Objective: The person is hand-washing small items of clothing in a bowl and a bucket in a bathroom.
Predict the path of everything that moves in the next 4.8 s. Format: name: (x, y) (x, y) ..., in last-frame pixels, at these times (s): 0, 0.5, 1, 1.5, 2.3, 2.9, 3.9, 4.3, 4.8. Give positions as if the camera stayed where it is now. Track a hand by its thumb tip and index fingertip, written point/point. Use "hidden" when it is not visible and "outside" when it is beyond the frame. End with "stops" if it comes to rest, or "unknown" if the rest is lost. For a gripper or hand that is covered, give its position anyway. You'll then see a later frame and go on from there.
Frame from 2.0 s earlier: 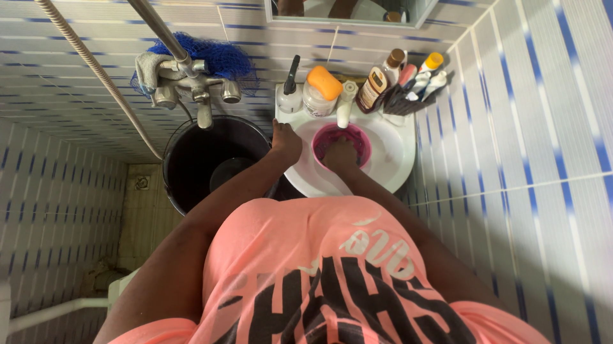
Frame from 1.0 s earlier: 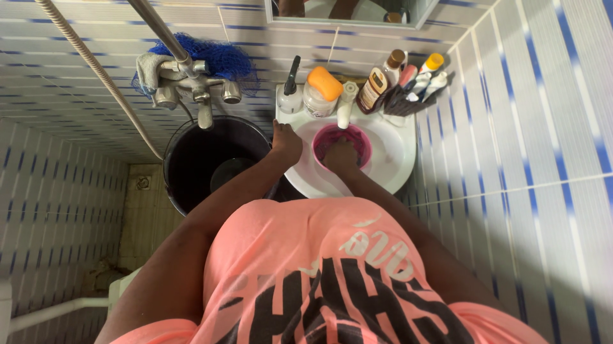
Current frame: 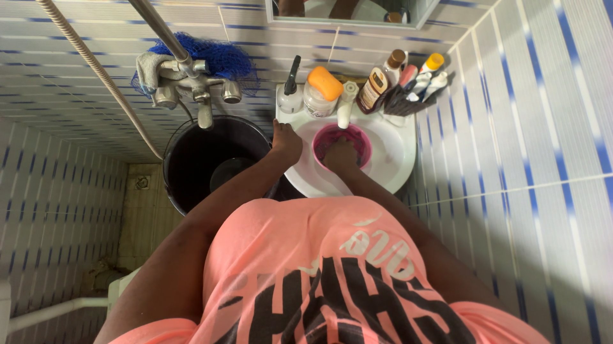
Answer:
right hand: (328, 153)/(336, 151) (327, 154)/(335, 153) (328, 153)/(336, 152) (328, 153)/(336, 150) (328, 154)/(334, 153) (327, 153)/(335, 149) (327, 151)/(338, 145) (325, 153)/(336, 148) (363, 135)/(363, 133)

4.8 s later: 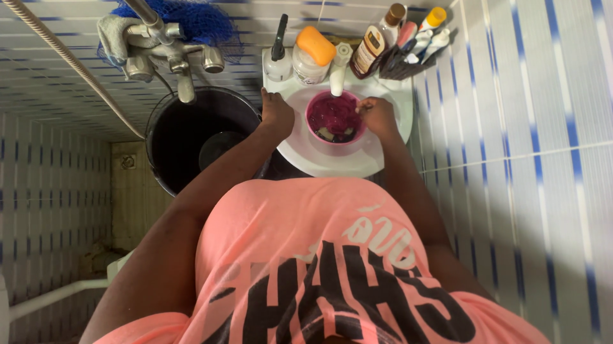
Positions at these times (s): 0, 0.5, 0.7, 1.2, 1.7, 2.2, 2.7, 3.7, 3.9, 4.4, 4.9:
magenta cloth: (335, 113) (337, 112) (344, 103) (374, 80) (332, 112) (337, 108) (333, 107) stops
left hand: (283, 120)/(278, 109) (281, 120)/(277, 109) (280, 121)/(276, 110) (285, 116)/(280, 106) (286, 117)/(281, 107) (284, 119)/(279, 108) (316, 129)/(315, 125) (293, 124)/(302, 127) (295, 125)/(306, 127) (301, 123)/(309, 126) (304, 126)/(312, 125)
right hand: (358, 109)/(358, 107) (353, 104)/(354, 105) (368, 90)/(366, 88) (426, 40)/(426, 40) (338, 128)/(336, 129) (326, 127)/(327, 126) (329, 131)/(332, 128) (321, 110)/(320, 116) (315, 108)/(312, 115) (317, 119)/(315, 116) (327, 120)/(331, 117)

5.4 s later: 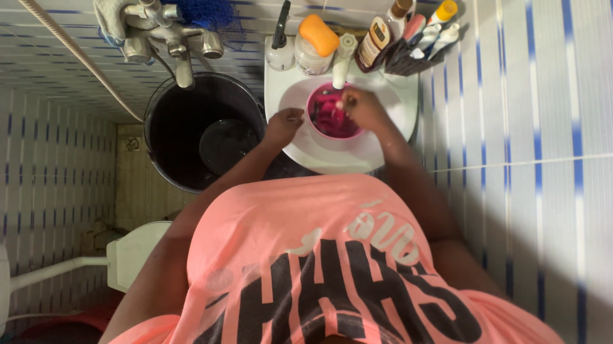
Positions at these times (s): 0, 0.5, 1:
magenta cloth: (332, 114) (343, 96) (328, 118)
right hand: (337, 105)/(343, 106) (365, 71)/(373, 66) (337, 117)/(337, 114)

